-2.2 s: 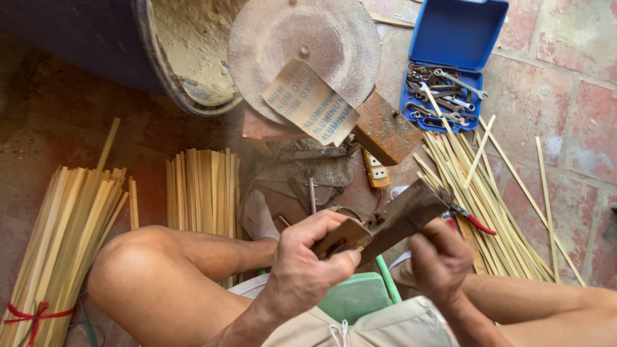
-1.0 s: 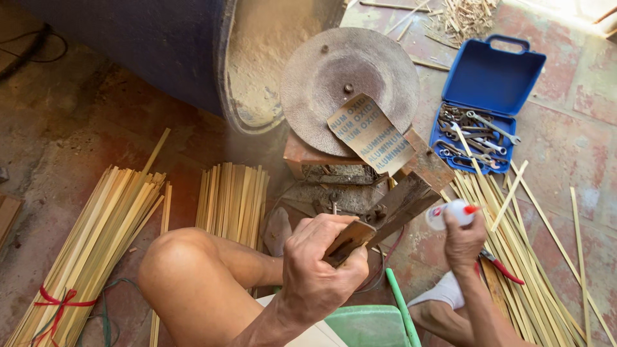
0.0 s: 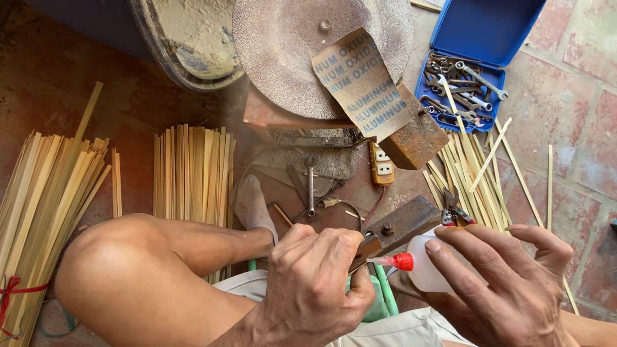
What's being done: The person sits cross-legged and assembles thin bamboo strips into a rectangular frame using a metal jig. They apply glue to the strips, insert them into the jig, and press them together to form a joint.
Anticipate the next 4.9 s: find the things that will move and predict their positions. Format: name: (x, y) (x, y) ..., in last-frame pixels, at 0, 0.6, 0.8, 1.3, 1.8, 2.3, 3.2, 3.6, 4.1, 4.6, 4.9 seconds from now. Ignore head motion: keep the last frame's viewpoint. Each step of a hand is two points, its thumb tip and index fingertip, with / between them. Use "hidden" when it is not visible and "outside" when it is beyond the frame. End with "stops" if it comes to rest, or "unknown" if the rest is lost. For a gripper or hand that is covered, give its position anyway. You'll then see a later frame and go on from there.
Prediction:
rusty metal jig: (386, 234) (391, 237) (393, 237) (398, 233) (386, 215) (302, 158) (281, 148) (246, 136) (272, 146) (278, 148) (266, 141)
white glue bottle with red cap: (434, 262) (444, 269) (445, 270) (505, 258) (431, 216) (405, 201) stops
sandpaper sheet: (362, 84) (362, 84) (362, 84) (362, 84) (362, 84) (362, 84) (420, 136) (316, 254) (331, 227) (317, 224) (351, 297)
short bamboo strip: (358, 268) (362, 270) (363, 271) (348, 269) (328, 266) (288, 214) (282, 196) (255, 182) (269, 194) (279, 198) (268, 188)
left hand: (356, 267)/(357, 242) (361, 269)/(362, 240) (359, 269)/(360, 242) (360, 263)/(355, 244) (349, 247)/(331, 218) (286, 189)/(278, 174) (267, 175)/(265, 154) (234, 156)/(248, 134) (256, 168)/(275, 146) (267, 174)/(274, 154) (249, 161)/(259, 142)
right hand: (418, 287)/(436, 242) (427, 290)/(436, 249) (429, 289)/(439, 250) (468, 270)/(535, 225) (442, 180)/(451, 171) (391, 201)/(428, 182) (431, 165)/(420, 152) (328, 264)/(335, 222) (334, 257)/(298, 218) (318, 253)/(294, 199) (385, 275)/(382, 231)

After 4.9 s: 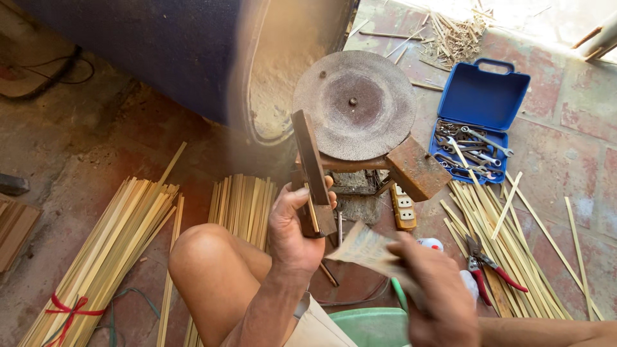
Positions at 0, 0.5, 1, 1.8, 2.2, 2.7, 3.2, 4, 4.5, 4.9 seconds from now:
rusty metal jig: (312, 178) (323, 186) (325, 177) (326, 160) (316, 176) (359, 189) (365, 184) (371, 188) (366, 186) (372, 183)
sandpaper sheet: (374, 255) (369, 222) (360, 223) (352, 216) (456, 231) (405, 236) (389, 231) (404, 228) (399, 243) (399, 226)
short bamboo strip: (312, 212) (330, 226) hidden hidden (321, 210) (354, 226) hidden hidden hidden hidden
left hand: (301, 191)/(308, 179) (320, 207)/(316, 198) (318, 213)/(312, 201) (319, 207)/(316, 194) (308, 191)/(309, 179) (345, 205)/(344, 195) (356, 210)/(349, 200) (365, 217)/(356, 203) (364, 212)/(359, 200) (368, 213)/(362, 201)
right hand: (403, 278)/(398, 239) (338, 246)/(363, 207) (349, 255)/(361, 227) (357, 256)/(364, 228) (429, 259)/(441, 237) (394, 237)/(425, 201) (372, 236)/(378, 220) (382, 232)/(391, 219) (383, 224)/(390, 200) (384, 225)/(390, 207)

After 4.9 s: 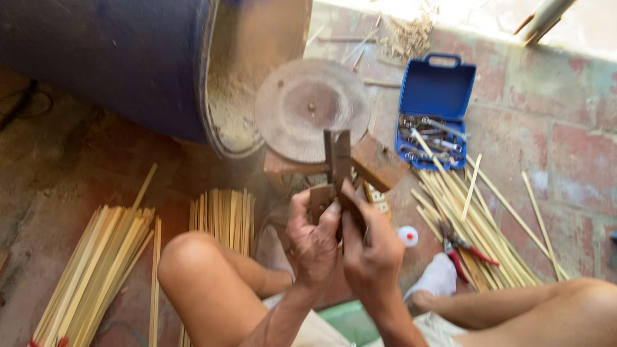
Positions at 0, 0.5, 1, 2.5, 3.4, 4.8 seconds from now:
rusty metal jig: (335, 178) (334, 177) (341, 176) (374, 174) (363, 172) (348, 175)
sandpaper sheet: (354, 210) (352, 218) (360, 222) (397, 223) (385, 205) (363, 225)
left hand: (334, 206)/(328, 196) (334, 204)/(330, 196) (341, 203)/(336, 197) (374, 197)/(368, 196) (360, 200)/(354, 196) (348, 200)/(344, 196)
right hand: (349, 215)/(352, 197) (350, 212)/(353, 190) (358, 212)/(363, 192) (393, 214)/(399, 190) (375, 206)/(381, 194) (358, 212)/(361, 195)

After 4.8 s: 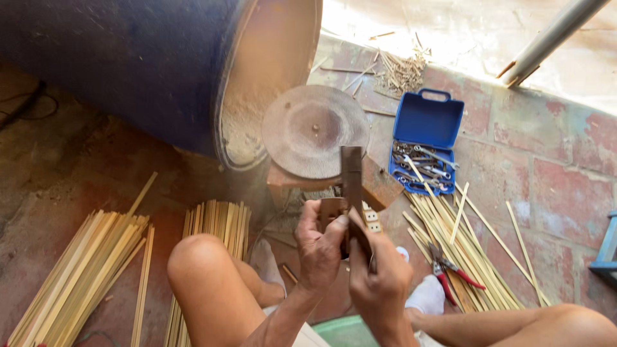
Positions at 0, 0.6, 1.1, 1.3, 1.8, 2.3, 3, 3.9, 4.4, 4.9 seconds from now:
rusty metal jig: (348, 190) (330, 181) (329, 186) (325, 184) (331, 191) (336, 188) (326, 185) (342, 196) (321, 186) (324, 196)
sandpaper sheet: (362, 236) (352, 218) (354, 209) (350, 219) (352, 192) (360, 186) (353, 224) (364, 189) (353, 216) (349, 227)
short bamboo strip: hidden hidden hidden hidden hidden hidden (330, 201) (329, 205) (328, 208) (329, 217)
left hand: (347, 213)/(343, 209) (313, 195)/(325, 208) (318, 196)/(327, 207) (313, 197)/(325, 206) (318, 204)/(329, 215) (323, 201)/(332, 213) (301, 197)/(319, 193) (320, 197)/(341, 198) (309, 193)/(325, 202) (315, 199)/(328, 209)
right hand: (357, 224)/(361, 208) (341, 230)/(353, 212) (342, 223)/(352, 207) (341, 225)/(349, 214) (345, 213)/(355, 205) (351, 210)/(361, 201) (345, 226)/(354, 214) (349, 193)/(360, 184) (346, 218)/(356, 210) (346, 215)/(357, 214)

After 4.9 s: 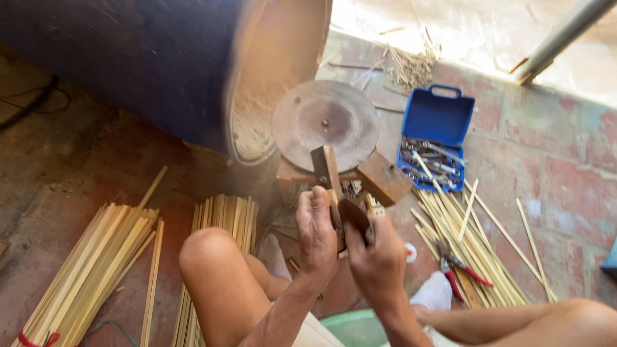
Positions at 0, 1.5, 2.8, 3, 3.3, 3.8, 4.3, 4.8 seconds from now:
rusty metal jig: (330, 188) (341, 186) (317, 193) (321, 187) (332, 186) (336, 185) (335, 189) (309, 195)
sandpaper sheet: (355, 220) (363, 211) (354, 239) (340, 235) (347, 225) (357, 228) (358, 234) (378, 263)
short bamboo strip: (335, 209) hidden (329, 223) hidden hidden hidden hidden (316, 224)
left hand: (321, 191)/(333, 202) (317, 192)/(335, 199) (297, 191)/(314, 194) (307, 197)/(318, 201) (316, 204)/(324, 205) (328, 204)/(330, 206) (327, 203)/(331, 205) (285, 188)/(309, 190)
right hand: (352, 208)/(363, 207) (353, 214)/(362, 206) (352, 239)/(359, 225) (340, 237)/(344, 220) (341, 232)/(343, 217) (350, 228)/(354, 214) (352, 230)/(357, 216) (370, 266)/(377, 251)

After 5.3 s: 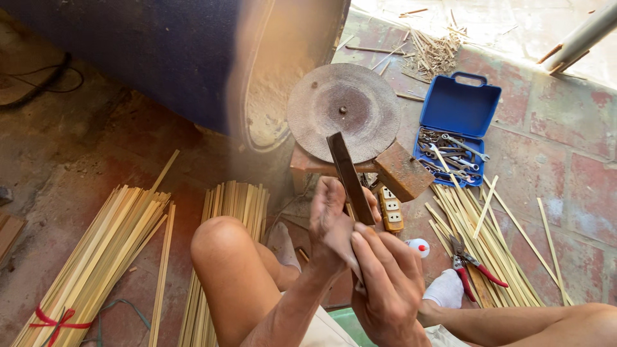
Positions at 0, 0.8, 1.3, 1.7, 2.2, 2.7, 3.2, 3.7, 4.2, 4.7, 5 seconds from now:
rusty metal jig: (350, 183) (340, 187) (293, 193) (310, 190) (308, 198) (324, 196) (353, 221) (372, 238) (379, 249) (377, 247) (364, 234)
sandpaper sheet: (345, 246) (360, 259) (349, 255) (349, 255) (349, 255) (349, 255) hidden hidden hidden hidden hidden
short bamboo strip: (369, 259) (369, 259) (369, 259) (375, 254) (383, 246) (392, 238) (456, 223) (417, 229) (422, 228) (423, 225) (395, 249)
left hand: (326, 180)/(346, 188) (327, 169)/(340, 170) (277, 180)/(303, 189) (293, 170)/(314, 164) (281, 179)/(305, 178) (308, 187)/(313, 180) (344, 202)/(349, 191) (393, 241)/(386, 229) (394, 245)/(387, 234) (388, 238)/(381, 228) (387, 237)/(377, 227)
right hand: (354, 256)/(359, 235) (362, 261)/(365, 241) (371, 253)/(368, 252) (353, 258)/(355, 258) (356, 253)/(357, 247) (401, 229)/(397, 220) (464, 222)/(455, 203) (440, 223)/(429, 194) (415, 241)/(409, 226) (420, 245)/(412, 232) (402, 263)/(396, 257)

